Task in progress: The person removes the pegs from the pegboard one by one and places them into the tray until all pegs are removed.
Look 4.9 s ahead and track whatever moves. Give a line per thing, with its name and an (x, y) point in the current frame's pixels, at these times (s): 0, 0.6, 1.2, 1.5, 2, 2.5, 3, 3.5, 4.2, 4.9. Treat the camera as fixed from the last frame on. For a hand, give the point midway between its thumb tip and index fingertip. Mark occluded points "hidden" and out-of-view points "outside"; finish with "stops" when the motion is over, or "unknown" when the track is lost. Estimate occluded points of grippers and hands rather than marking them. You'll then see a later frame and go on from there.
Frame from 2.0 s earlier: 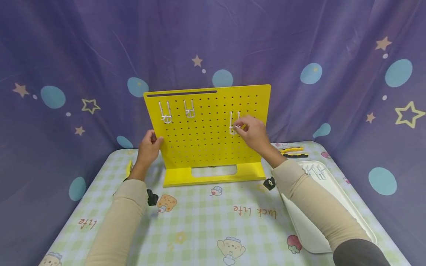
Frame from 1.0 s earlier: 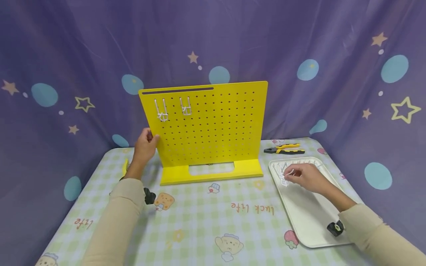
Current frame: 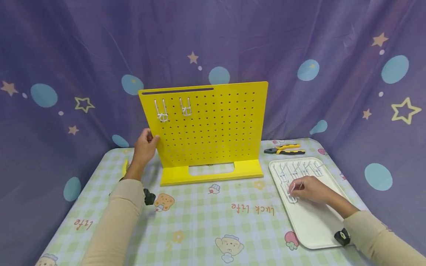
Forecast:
right hand: (285, 194) (286, 197) (293, 177) (284, 158) (244, 144) (208, 124) (184, 112) (180, 111) stops

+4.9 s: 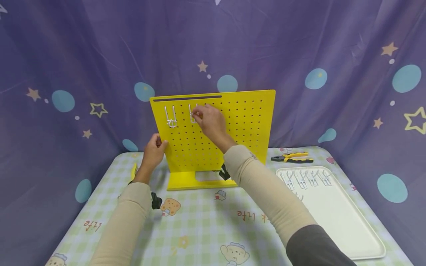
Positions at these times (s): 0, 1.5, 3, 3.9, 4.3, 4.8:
white peg hook: (194, 115) (232, 127) (316, 187) (312, 201) stops
right hand: (187, 115) (227, 128) (308, 188) (307, 200) (306, 201) (310, 187)

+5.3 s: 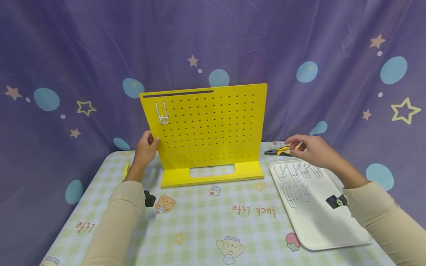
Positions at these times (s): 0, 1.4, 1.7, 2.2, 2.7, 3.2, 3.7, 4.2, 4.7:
white peg hook: (162, 115) (162, 115) (162, 115) (162, 115) (161, 116) (161, 115) (161, 114) (165, 114) (188, 124)
right hand: (283, 149) (175, 121) (165, 120) (158, 121) (156, 117) (155, 116) (155, 116) (159, 116) (183, 128)

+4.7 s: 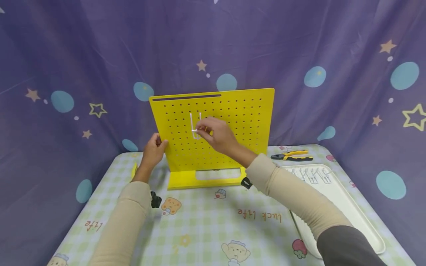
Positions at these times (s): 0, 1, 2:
white peg hook: (196, 127) (282, 151) (328, 191)
right hand: (191, 130) (279, 153) (321, 190)

